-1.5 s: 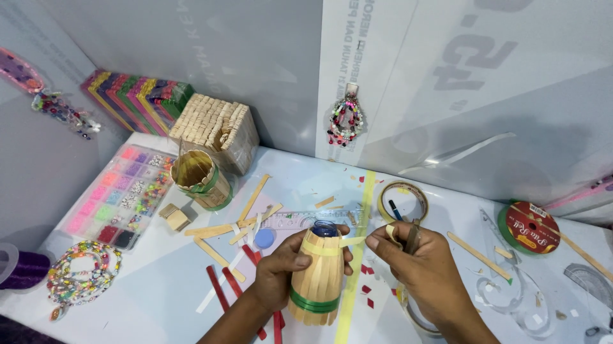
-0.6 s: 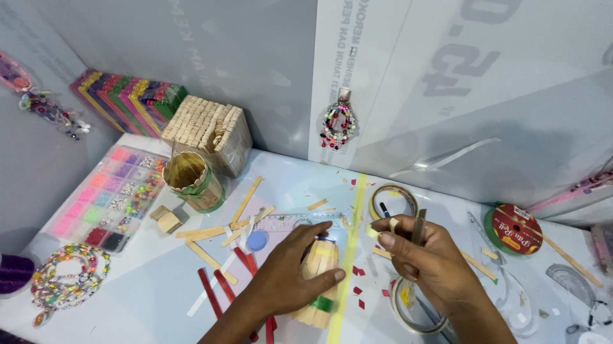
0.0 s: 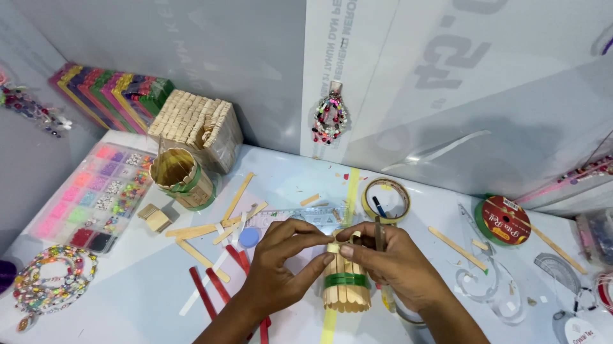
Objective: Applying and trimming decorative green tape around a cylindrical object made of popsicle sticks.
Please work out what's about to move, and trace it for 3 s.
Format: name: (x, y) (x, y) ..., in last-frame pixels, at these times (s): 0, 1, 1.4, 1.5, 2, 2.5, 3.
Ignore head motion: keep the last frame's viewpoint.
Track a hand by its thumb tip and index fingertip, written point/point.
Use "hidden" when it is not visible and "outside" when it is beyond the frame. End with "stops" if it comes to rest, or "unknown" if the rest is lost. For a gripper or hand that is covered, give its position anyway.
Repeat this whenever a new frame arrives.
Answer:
yellow utility knife: (379, 241) (428, 223) (391, 242) (381, 248) (371, 256) (346, 296) hidden
strip of yellow tape backing: (334, 247) (354, 228) (351, 257) (347, 254) (338, 253) (315, 264) (375, 227)
left hand: (333, 256)/(332, 237) (310, 241)/(310, 243) (335, 265)/(331, 256) (336, 265)/(332, 257) (335, 258)/(333, 253) (322, 261)/(332, 253) (312, 245)/(322, 227)
right hand: (341, 248)/(337, 241) (385, 215)/(376, 207) (349, 248)/(341, 239) (338, 256)/(332, 250) (336, 246)/(328, 223) (341, 254)/(325, 246) (381, 222)/(377, 229)

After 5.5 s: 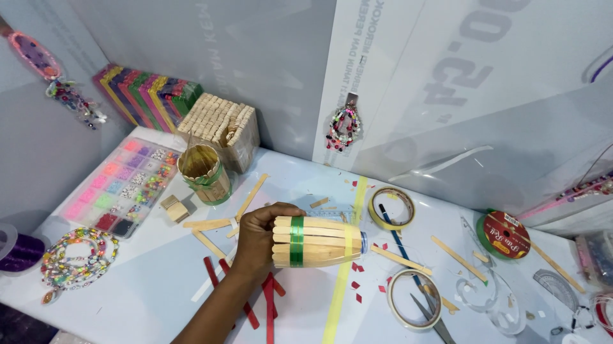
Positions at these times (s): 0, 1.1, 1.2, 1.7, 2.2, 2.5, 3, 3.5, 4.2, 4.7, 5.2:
popsicle-stick bottle vase with green band: (316, 242) (315, 229) (314, 228) (304, 222) (305, 224) (318, 236) (326, 242) (331, 244) (343, 249) (333, 282) (317, 279)
yellow utility knife: hidden hidden hidden (460, 264) (443, 242) (449, 258) stops
left hand: (300, 223)/(299, 212) (296, 222)/(299, 200) (297, 221)/(299, 198) (285, 214)/(289, 201) (285, 214)/(288, 200) (296, 227)/(300, 210) (302, 233)/(306, 214) (306, 232)/(309, 219) (309, 249)/(327, 243) (349, 265)/(351, 229) (328, 281)/(342, 219)

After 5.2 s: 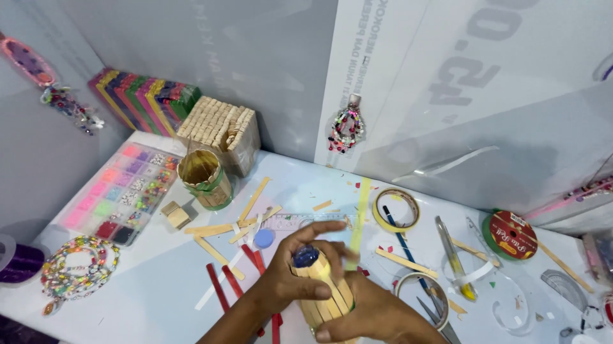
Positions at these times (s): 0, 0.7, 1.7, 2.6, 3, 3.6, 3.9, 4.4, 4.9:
popsicle-stick bottle vase with green band: (322, 290) (309, 265) (339, 232) (258, 208) (265, 208) (275, 214) (274, 214) (282, 218) (297, 228)
blue bottle cap: (264, 238) (264, 238) (264, 238) (298, 234) (314, 232) (319, 230) (317, 233) (325, 236) hidden
left hand: (333, 291)/(346, 226) (305, 226)/(298, 199) (350, 269)/(325, 204) (261, 205)/(239, 170) (270, 209)/(245, 177) (280, 215)/(252, 184) (281, 218)/(253, 185) (290, 221)/(261, 191) (301, 229)/(276, 203)
right hand: (319, 331)/(320, 285) (296, 298)/(309, 242) (332, 262)/(341, 212) (274, 247)/(265, 225) (320, 238)/(319, 217) (320, 236)/(320, 215) (324, 230)/(313, 224) (330, 230)/(316, 237) (349, 238)/(335, 246)

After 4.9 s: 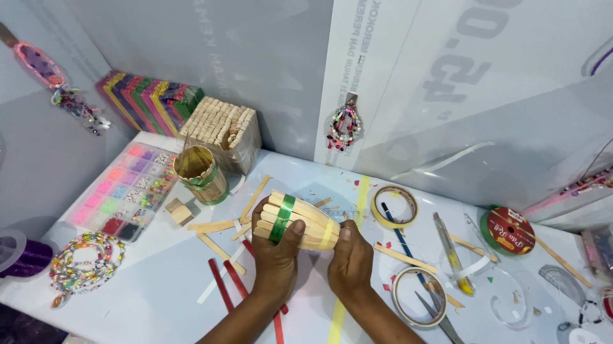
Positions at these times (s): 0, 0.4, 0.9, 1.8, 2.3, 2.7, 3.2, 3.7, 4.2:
popsicle-stick bottle vase with green band: (297, 223) (296, 225) (297, 227) (296, 224) (307, 219) (327, 195) (319, 170) (313, 168) (299, 173)
left hand: (301, 222)/(277, 199) (316, 237)/(278, 201) (313, 233)/(277, 202) (307, 227)/(277, 201) (310, 227)/(288, 179) (255, 199)/(257, 175) (242, 199)/(245, 177) (244, 199)/(250, 177) (274, 198)/(290, 212)
right hand: (348, 232)/(334, 241) (345, 217)/(337, 250) (351, 221)/(322, 247) (347, 220)/(332, 251) (304, 248)/(297, 217) (307, 223)/(321, 193) (305, 197)/(319, 166) (301, 197)/(314, 160) (284, 184)/(290, 179)

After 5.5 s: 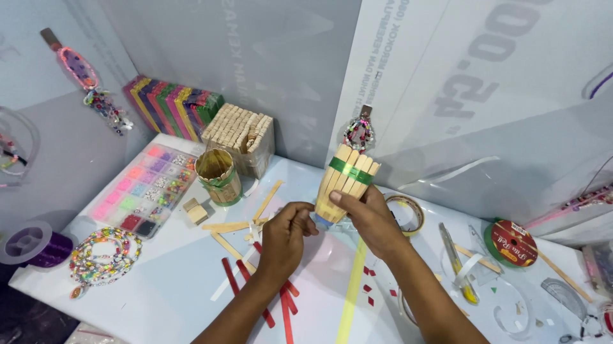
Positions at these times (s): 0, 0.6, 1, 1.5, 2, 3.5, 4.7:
popsicle-stick bottle vase with green band: (343, 184) (302, 218) (301, 220) (303, 222) (306, 222) (296, 210) (307, 216)
blue bottle cap: (322, 221) hidden hidden hidden hidden (302, 234) hidden
left hand: (303, 209)/(313, 213) (315, 217)/(302, 187) (320, 225)/(306, 188) (322, 225)/(319, 205) (323, 225)/(322, 206) (272, 192)/(309, 210) (324, 225)/(304, 200)
right hand: (329, 195)/(332, 180) (292, 262)/(290, 241) (295, 262)/(292, 236) (302, 267)/(299, 253) (302, 266)/(296, 246) (292, 245)/(313, 227) (312, 254)/(322, 219)

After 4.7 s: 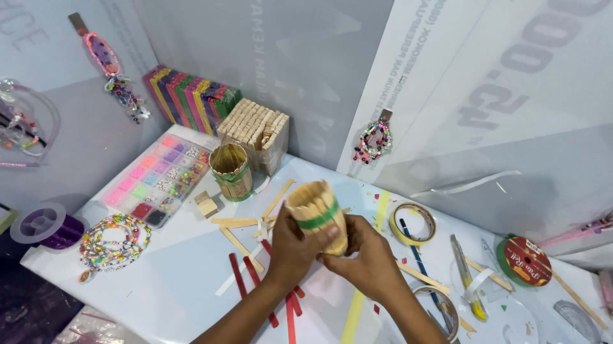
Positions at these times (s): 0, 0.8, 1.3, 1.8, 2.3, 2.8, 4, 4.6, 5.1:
popsicle-stick bottle vase with green band: (319, 218) (318, 230) (320, 232) (303, 226) (351, 247) (357, 252) (348, 240) (353, 237) (355, 246)
blue bottle cap: hidden hidden hidden (323, 267) (333, 286) hidden (339, 278) (346, 278) (352, 291)
left hand: (336, 229)/(318, 202) (342, 244)/(322, 187) (343, 248)/(330, 192) (308, 222)/(309, 181) (321, 226)/(334, 192) (363, 269)/(360, 220) (330, 219)/(337, 238) (361, 262)/(354, 219) (359, 265)/(360, 235)
right hand: (322, 257)/(333, 222) (316, 253)/(323, 237) (306, 281)/(300, 253) (319, 282)/(312, 263) (340, 289)/(324, 261) (350, 295)/(334, 272) (343, 268)/(329, 250) (348, 281)/(333, 256) (360, 290)/(334, 265)

